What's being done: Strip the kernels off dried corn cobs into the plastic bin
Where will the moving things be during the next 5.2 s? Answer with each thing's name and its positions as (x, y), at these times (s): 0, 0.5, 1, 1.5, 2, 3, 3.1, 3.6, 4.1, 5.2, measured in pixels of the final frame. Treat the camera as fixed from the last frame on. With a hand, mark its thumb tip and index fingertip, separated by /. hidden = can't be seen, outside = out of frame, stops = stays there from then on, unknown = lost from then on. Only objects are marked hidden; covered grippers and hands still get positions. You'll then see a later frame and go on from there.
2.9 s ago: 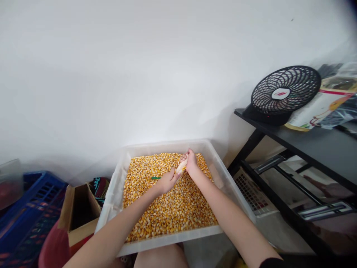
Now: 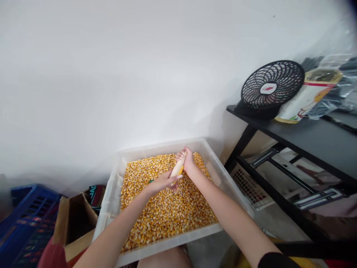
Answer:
pale, mostly stripped corn cob: (178, 168) (176, 168) (177, 172) (174, 174) (174, 172) (173, 178) (172, 177) (172, 176) (175, 175) (150, 168)
right hand: (185, 146)/(186, 155) (183, 147)/(185, 155) (182, 147)/(184, 156) (176, 147)/(179, 156) (177, 148)/(179, 157) (174, 147)/(179, 160) (175, 147)/(179, 159) (176, 147)/(178, 159) (181, 147)/(183, 156) (160, 185)/(164, 182)

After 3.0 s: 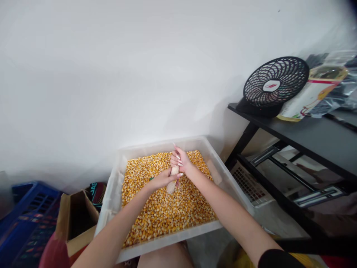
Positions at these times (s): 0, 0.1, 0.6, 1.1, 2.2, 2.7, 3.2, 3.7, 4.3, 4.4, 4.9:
pale, mostly stripped corn cob: (173, 176) (173, 175) (172, 173) (175, 172) (151, 166) (150, 169) (165, 178) (168, 178) (162, 170) (156, 165) (149, 154)
orange-handled pick tool with black shaft: hidden hidden hidden hidden (197, 181) (197, 181) (201, 175) (186, 188) (185, 174) (188, 168) (173, 151)
left hand: (182, 176)/(180, 179) (182, 175)/(179, 176) (182, 176)/(178, 172) (180, 175)/(180, 172) (156, 157)/(156, 160) (155, 158)/(156, 162) (171, 170)/(169, 173) (175, 174)/(171, 173) (164, 169)/(161, 162) (159, 163)/(158, 158) (150, 149)/(147, 149)
right hand: (175, 145)/(180, 157) (176, 144)/(180, 157) (177, 145)/(179, 156) (182, 145)/(184, 154) (161, 182)/(164, 180) (185, 171)/(190, 173) (203, 182)/(205, 183) (190, 190)/(191, 191) (192, 180)/(190, 173) (194, 171)/(194, 166) (174, 133)/(175, 135)

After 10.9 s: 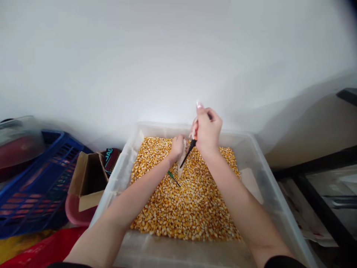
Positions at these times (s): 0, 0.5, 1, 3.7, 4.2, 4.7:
orange-handled pick tool with black shaft: (194, 142) (190, 146) (184, 153) (184, 155) (193, 145) (184, 155)
right hand: (186, 119)/(187, 130) (184, 122)/(185, 132) (184, 122)/(186, 133) (188, 121)/(189, 134) (191, 120)/(190, 133) (183, 125)/(184, 137)

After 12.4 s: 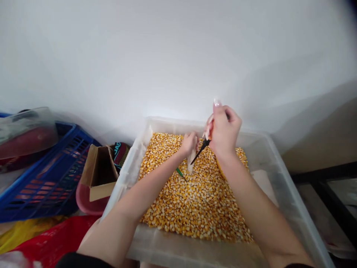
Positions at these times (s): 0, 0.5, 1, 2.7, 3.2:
orange-handled pick tool with black shaft: (206, 141) (196, 150) (207, 144) (210, 140) (202, 143)
right hand: (206, 111)/(204, 125) (195, 117)/(196, 130) (213, 105)/(209, 122) (219, 106)/(216, 120) (215, 106)/(215, 120)

